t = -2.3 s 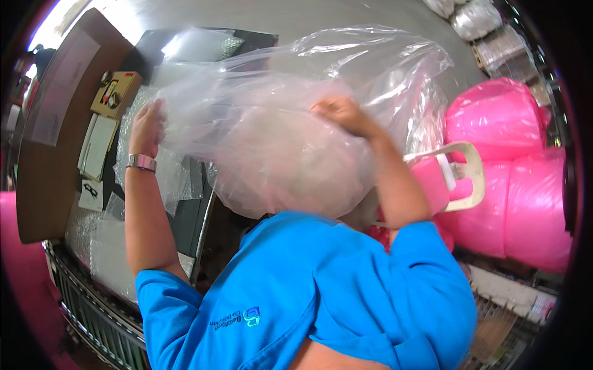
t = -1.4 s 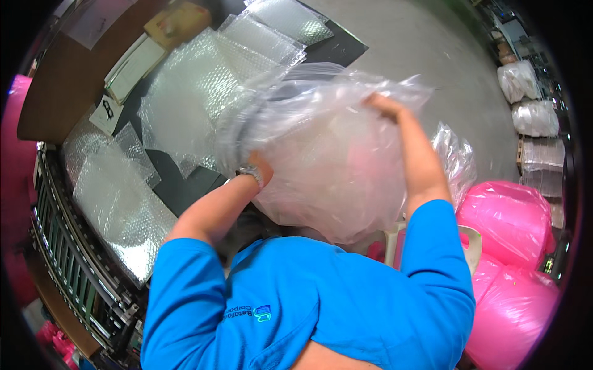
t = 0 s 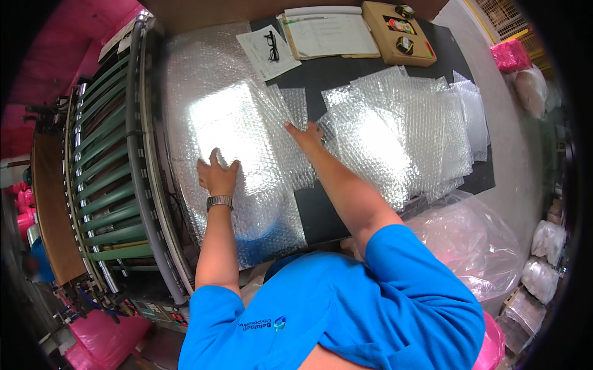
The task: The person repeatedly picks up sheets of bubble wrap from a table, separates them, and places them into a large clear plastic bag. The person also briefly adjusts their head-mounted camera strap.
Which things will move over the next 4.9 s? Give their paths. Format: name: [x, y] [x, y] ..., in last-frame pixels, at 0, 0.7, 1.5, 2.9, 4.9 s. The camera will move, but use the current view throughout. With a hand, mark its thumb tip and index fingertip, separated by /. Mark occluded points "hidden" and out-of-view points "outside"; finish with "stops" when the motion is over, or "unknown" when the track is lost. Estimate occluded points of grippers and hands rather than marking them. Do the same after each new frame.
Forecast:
stack of bubble wrap sheets: [246, 148] [283, 181] [455, 273] [494, 307] [473, 336]
left hand: [238, 163]/[213, 149] [266, 198]/[230, 182] [349, 278]/[364, 228] [479, 259]/[473, 249] [490, 238]/[486, 226]
right hand: [288, 123]/[310, 126] [298, 187]/[305, 179] [447, 238]/[427, 207] [487, 289]/[481, 267] [464, 302]/[474, 273]

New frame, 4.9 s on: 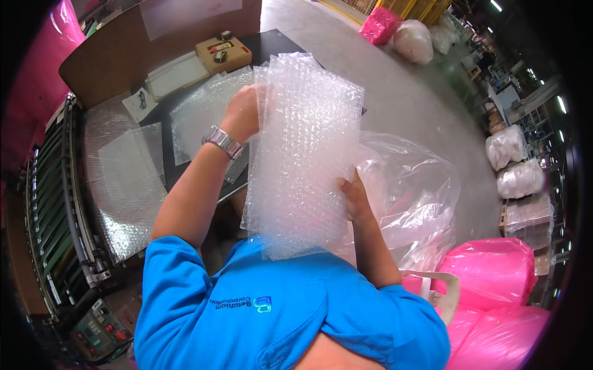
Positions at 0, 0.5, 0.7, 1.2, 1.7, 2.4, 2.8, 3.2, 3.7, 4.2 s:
stack of bubble wrap sheets: [304, 153] [294, 145] [275, 135] [236, 135] [260, 144] [248, 141] [261, 152] [211, 134] stops
left hand: [274, 95]/[269, 94] [251, 134]/[270, 138] [237, 134]/[261, 132] [234, 144]/[248, 137] [219, 147]/[247, 143] [207, 145]/[231, 140] [212, 151]/[235, 144] [203, 141]/[229, 131] stops
right hand: [339, 180]/[339, 155] [333, 160]/[338, 133] [358, 142]/[327, 121] [301, 155]/[291, 135] [289, 111]/[295, 121] [312, 77]/[316, 93] [274, 52]/[282, 56] [309, 53]/[302, 67] [263, 101]/[268, 110] [279, 63]/[292, 80]

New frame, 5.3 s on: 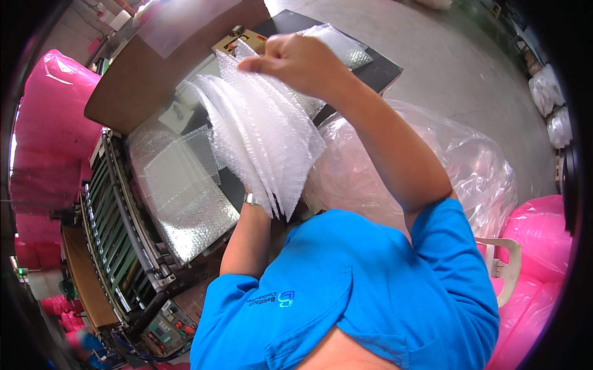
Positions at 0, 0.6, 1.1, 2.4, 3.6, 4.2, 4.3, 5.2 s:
stack of bubble wrap sheets: [261, 129] [222, 139] [239, 135] [251, 129] [268, 129] [273, 127] [271, 128] [230, 134]
left hand: [242, 141]/[255, 127] [235, 151]/[242, 139] [240, 144]/[254, 128] [218, 153]/[227, 138] [227, 148]/[238, 131] [228, 144]/[238, 128] [229, 147]/[240, 131] [214, 153]/[230, 135]
right hand: [248, 64]/[280, 70] [305, 43]/[312, 45] [259, 67]/[263, 69] [248, 100]/[263, 100] [198, 25]/[216, 25] [213, 6]/[219, 12] [213, 32]/[219, 34] outside/[247, 4]

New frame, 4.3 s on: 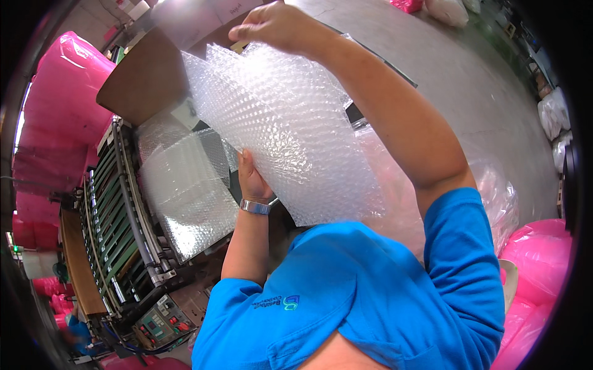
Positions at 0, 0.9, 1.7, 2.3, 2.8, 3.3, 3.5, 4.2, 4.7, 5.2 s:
large clear plastic bag: [394, 194] [394, 194] [394, 194] [394, 194] [384, 180] [391, 181] [397, 185] [362, 166] stops
stack of bubble wrap sheets: [287, 134] [246, 137] [236, 134] [413, 160] [471, 191] [385, 226] [366, 219] hidden hidden hidden
left hand: [244, 150]/[255, 134] [228, 154]/[245, 137] [224, 159]/[241, 139] [380, 129]/[390, 133] [346, 200]/[346, 198] [299, 174]/[307, 174] [322, 214]/[333, 218] [269, 196]/[271, 186] [176, 186]/[167, 183] [186, 174]/[180, 169]
right hand: [242, 32]/[246, 35] outside/[279, 9] [327, 41]/[331, 55] [453, 172]/[455, 154] [463, 229]/[479, 221] [425, 230]/[417, 216] [389, 197]/[377, 185] [317, 159]/[302, 154] [223, 165]/[234, 172] [209, 165]/[218, 151]

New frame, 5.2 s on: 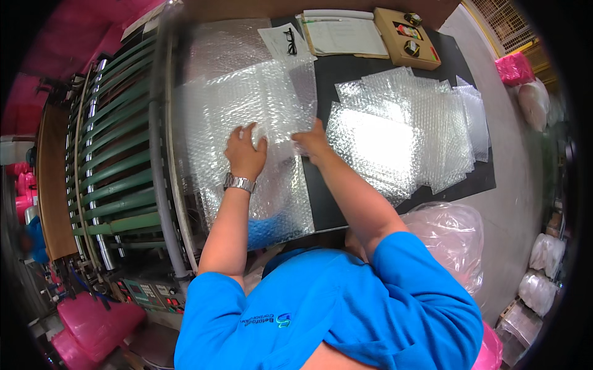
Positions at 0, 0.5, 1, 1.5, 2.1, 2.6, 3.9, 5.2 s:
stack of bubble wrap sheets: [252, 116] [257, 130] [300, 142] [327, 149] [469, 248] [469, 265] [407, 242] [303, 245]
left hand: [264, 140]/[255, 126] [232, 143]/[215, 136] [294, 165]/[282, 147] [309, 160]/[301, 146] [444, 225]/[450, 220] [451, 248]/[453, 242] [385, 263]/[400, 233] [294, 266]/[332, 245]
right hand: [293, 137]/[307, 121] [297, 139]/[304, 141] [315, 182]/[339, 127] [352, 191]/[375, 140] [521, 253]/[518, 236] [541, 234]/[533, 234] [522, 206]/[516, 186] [390, 336]/[392, 310]

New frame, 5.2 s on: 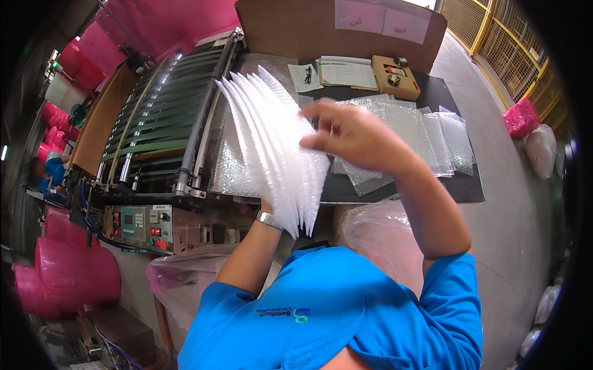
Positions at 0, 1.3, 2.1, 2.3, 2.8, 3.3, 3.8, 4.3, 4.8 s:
stack of bubble wrap sheets: [276, 148] [238, 143] [245, 133] [231, 139] [228, 139] [255, 140] [252, 142] [243, 172] [297, 168]
left hand: [266, 157]/[294, 145] [227, 185]/[214, 160] [232, 188]/[212, 159] [216, 188]/[204, 160] [211, 192]/[199, 166] [252, 184]/[232, 165] [235, 171]/[247, 160] [251, 178]/[281, 178] [277, 175]/[305, 180]
right hand: [310, 137]/[311, 122] [365, 122]/[362, 133] [340, 130]/[344, 138] [384, 107]/[379, 117] [376, 113]/[365, 121] [347, 134]/[342, 142] [407, 112]/[402, 114] [381, 124]/[375, 130] [315, 175]/[309, 138]

